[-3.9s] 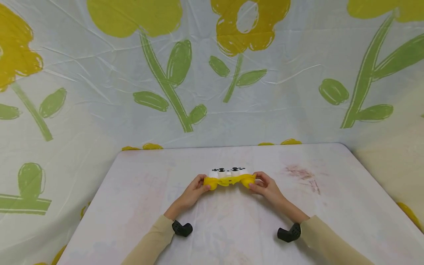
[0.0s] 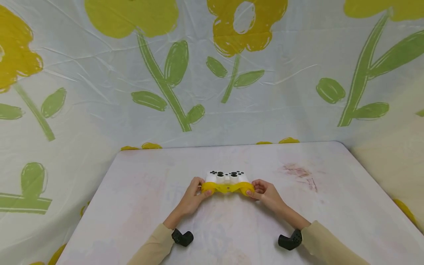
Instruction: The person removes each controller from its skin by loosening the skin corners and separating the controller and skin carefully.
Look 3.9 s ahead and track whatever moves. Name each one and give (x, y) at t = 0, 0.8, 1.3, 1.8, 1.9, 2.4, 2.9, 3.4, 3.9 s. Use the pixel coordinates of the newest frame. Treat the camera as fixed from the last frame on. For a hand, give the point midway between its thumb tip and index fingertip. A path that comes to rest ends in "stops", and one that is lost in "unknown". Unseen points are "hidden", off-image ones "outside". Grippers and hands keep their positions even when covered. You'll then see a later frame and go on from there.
right hand: (255, 190) (254, 188) (252, 191) (251, 193) (251, 194) (250, 194) stops

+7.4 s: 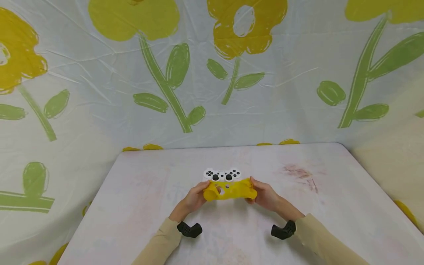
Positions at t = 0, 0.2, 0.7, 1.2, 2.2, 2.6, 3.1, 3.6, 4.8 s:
yellow silicone controller skin: (230, 190) (230, 189) (229, 192) (229, 191) (232, 202) (231, 196) (229, 198) (229, 196) (231, 201)
left hand: (222, 186) (226, 189) (225, 187) (222, 185) (219, 204) (220, 192) (217, 197) (218, 196) (221, 205)
right hand: (252, 184) (251, 186) (248, 194) (249, 191) (252, 192) (251, 195) (250, 192) (254, 190) (255, 198)

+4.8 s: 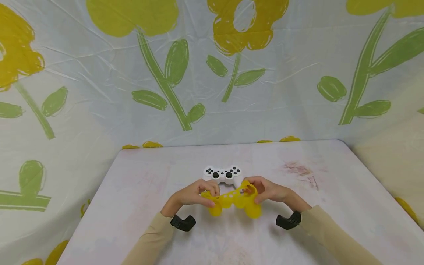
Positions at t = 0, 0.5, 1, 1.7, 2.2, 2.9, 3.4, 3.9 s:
yellow silicone controller skin: (231, 199) (232, 194) (233, 194) (233, 195) (234, 195) (249, 191) (265, 182) (272, 175)
left hand: (221, 203) (225, 187) (223, 189) (223, 189) (223, 185) (235, 190) (252, 183) (259, 173)
right hand: (256, 196) (253, 186) (254, 186) (257, 189) (259, 190) (270, 183) (288, 174) (295, 169)

